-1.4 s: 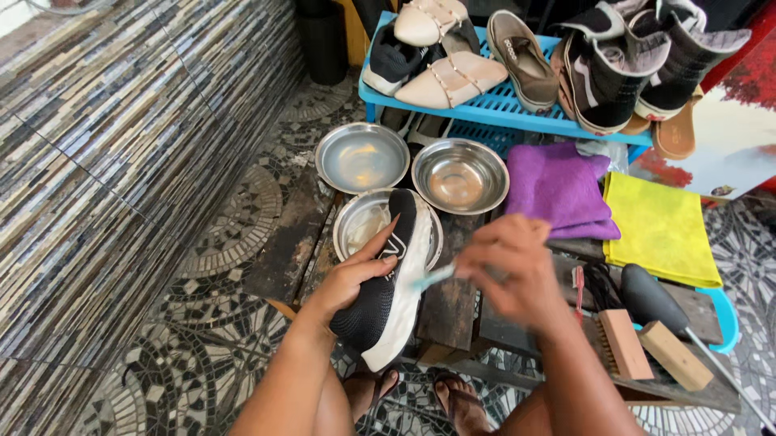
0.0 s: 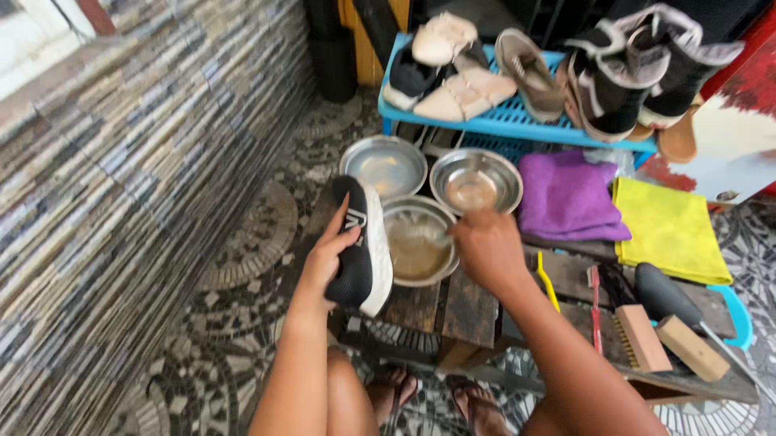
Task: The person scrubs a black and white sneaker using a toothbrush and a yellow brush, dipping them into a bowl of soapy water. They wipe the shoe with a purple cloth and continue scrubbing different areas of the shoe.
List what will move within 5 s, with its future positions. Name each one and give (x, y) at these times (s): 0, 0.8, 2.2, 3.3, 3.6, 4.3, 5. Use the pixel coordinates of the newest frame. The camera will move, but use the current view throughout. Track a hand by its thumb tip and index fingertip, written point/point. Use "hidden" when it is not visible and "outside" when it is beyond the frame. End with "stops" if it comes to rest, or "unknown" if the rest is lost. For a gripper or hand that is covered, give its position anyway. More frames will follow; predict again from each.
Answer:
black and white sneaker: (361, 248) (371, 245) (385, 250) (397, 250) (428, 252) (408, 254) (364, 254)
white and teal toothbrush: (444, 239) (468, 258) (466, 258) (504, 266) (559, 272) (529, 281) (529, 281)
left hand: (359, 233)/(351, 199) (365, 230)/(358, 198) (383, 237)/(379, 200) (395, 235)/(393, 200) (426, 237)/(422, 201) (411, 239)/(412, 201) (354, 236)/(353, 202)
right hand: (458, 236)/(459, 239) (474, 270)/(474, 260) (465, 282)/(472, 284) (477, 293)/(488, 310) (523, 294)/(539, 314) (512, 292)/(545, 303) (543, 297)/(578, 297)

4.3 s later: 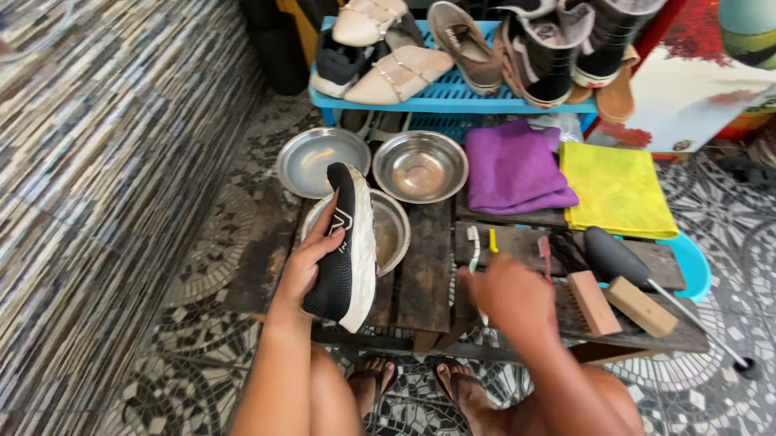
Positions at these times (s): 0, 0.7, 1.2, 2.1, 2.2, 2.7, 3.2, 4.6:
black and white sneaker: (347, 249) (305, 254) (301, 248) (295, 248) (295, 248) (294, 248) (319, 262) (352, 281)
yellow brush: (493, 243) (493, 243) (482, 228) (317, 168) (316, 151) (320, 165) (352, 222) (338, 239)
left hand: (346, 235)/(345, 193) (289, 238)/(288, 202) (288, 230)/(285, 196) (281, 231)/(277, 198) (282, 232)/(277, 198) (283, 230)/(280, 198) (316, 244)/(308, 207) (350, 260)/(347, 221)
right hand: (467, 272)/(501, 278) (500, 272)/(536, 267) (513, 238)/(529, 237) (357, 172)/(357, 173) (354, 157)/(364, 162) (366, 174)/(383, 184) (411, 237)/(406, 233) (387, 248)/(395, 252)

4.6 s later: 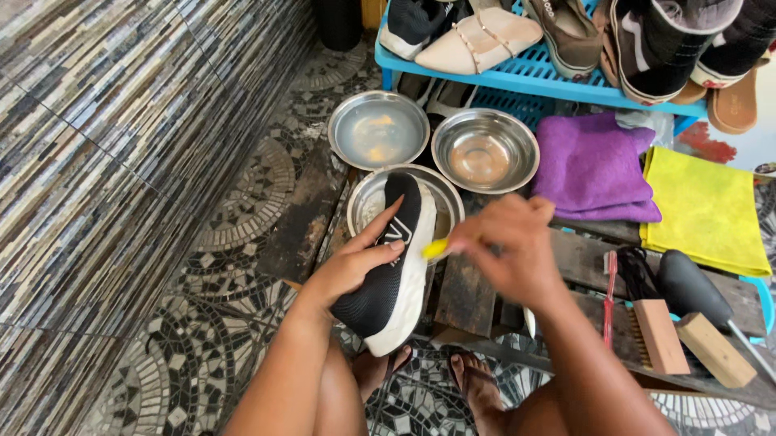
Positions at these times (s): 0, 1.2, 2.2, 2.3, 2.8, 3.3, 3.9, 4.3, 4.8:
yellow brush: (441, 246) (429, 272) (433, 272) (437, 249) (450, 240) (430, 269) (441, 247) (452, 236) (446, 246)
left hand: (396, 245)/(398, 201) (390, 240)/(397, 203) (385, 232)/(391, 199) (388, 235)/(395, 201) (391, 242)/(398, 204) (403, 248)/(408, 204) (408, 248)/(414, 210) stops
right hand: (447, 242)/(455, 247) (432, 269)/(435, 266) (430, 276)/(433, 264) (438, 249)/(442, 242) (447, 244)/(451, 234) (430, 267)/(434, 254) (449, 242)/(458, 238) (456, 237)/(462, 230) (452, 243)/(460, 233)

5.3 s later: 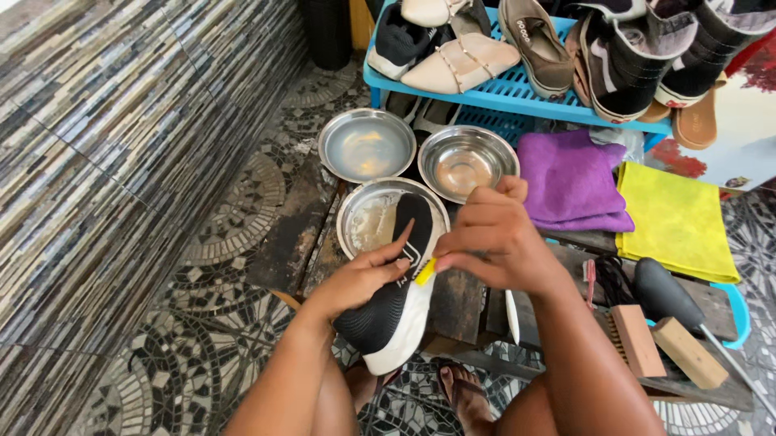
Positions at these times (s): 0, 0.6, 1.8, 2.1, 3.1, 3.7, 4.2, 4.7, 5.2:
black and white sneaker: (395, 287) (394, 285) (397, 283) (397, 282) (392, 282) (388, 276) (387, 277) (390, 272) (389, 271)
yellow brush: (429, 269) (432, 269) (451, 226) (448, 229) (448, 234) (442, 238) (435, 263) (440, 244) (437, 253)
left hand: (407, 264)/(416, 227) (400, 259)/(410, 226) (401, 257)/(409, 222) (400, 257)/(409, 224) (391, 255)/(399, 227) (380, 254)/(389, 231) (386, 252)/(396, 227) (384, 248)/(390, 220) (391, 249)/(397, 215)
right hand: (430, 266)/(438, 258) (430, 269)/(439, 256) (454, 224)/(457, 216) (450, 235)/(456, 225) (456, 232)/(465, 231) (445, 241)/(446, 233) (437, 263)/(444, 259) (444, 244)/(446, 237) (443, 251)/(452, 251)

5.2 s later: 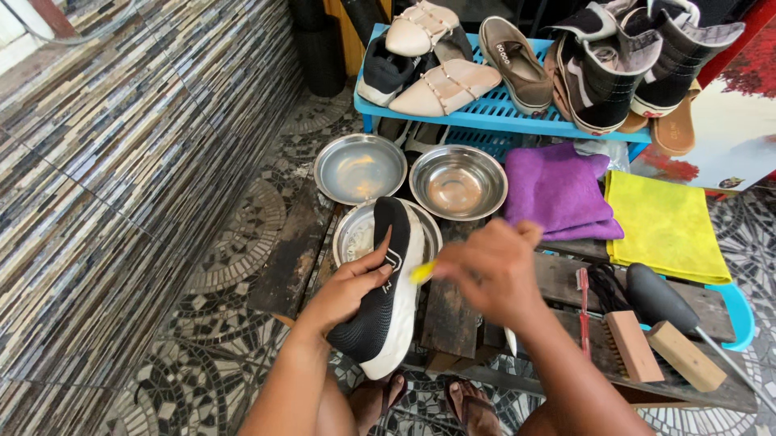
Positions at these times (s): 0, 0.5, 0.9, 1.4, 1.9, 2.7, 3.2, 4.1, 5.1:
yellow brush: (427, 270) (427, 291) (431, 285) (445, 243) (427, 280) (441, 251) (441, 244) (432, 253) (422, 272)
left hand: (386, 267)/(391, 235) (393, 269)/(402, 240) (392, 269)/(401, 238) (388, 269)/(397, 238) (392, 271)/(402, 241) (398, 279)/(406, 248) (399, 280)/(407, 247) (396, 277)/(403, 249) (386, 265)/(392, 239)
right hand: (432, 268)/(441, 267) (429, 287)/(436, 279) (433, 282)/(441, 276) (451, 239)/(456, 235) (433, 277)/(438, 271) (450, 250)/(459, 246) (452, 241)/(457, 238) (442, 253)/(454, 251) (429, 273)/(438, 266)

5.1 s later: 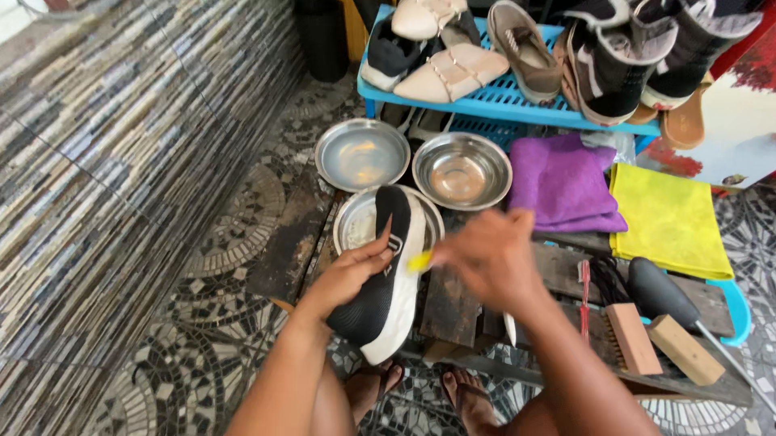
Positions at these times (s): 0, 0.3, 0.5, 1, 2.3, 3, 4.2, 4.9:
yellow brush: (424, 260) (419, 275) (425, 267) (420, 277) (425, 276) (442, 236) (422, 270) (430, 246)
right hand: (432, 262)/(441, 256) (425, 278)/(429, 271) (434, 268)/(437, 264) (427, 276)/(430, 267) (431, 276)/(435, 268) (451, 237)/(461, 238) (434, 271)/(440, 272) (449, 251)/(449, 257)

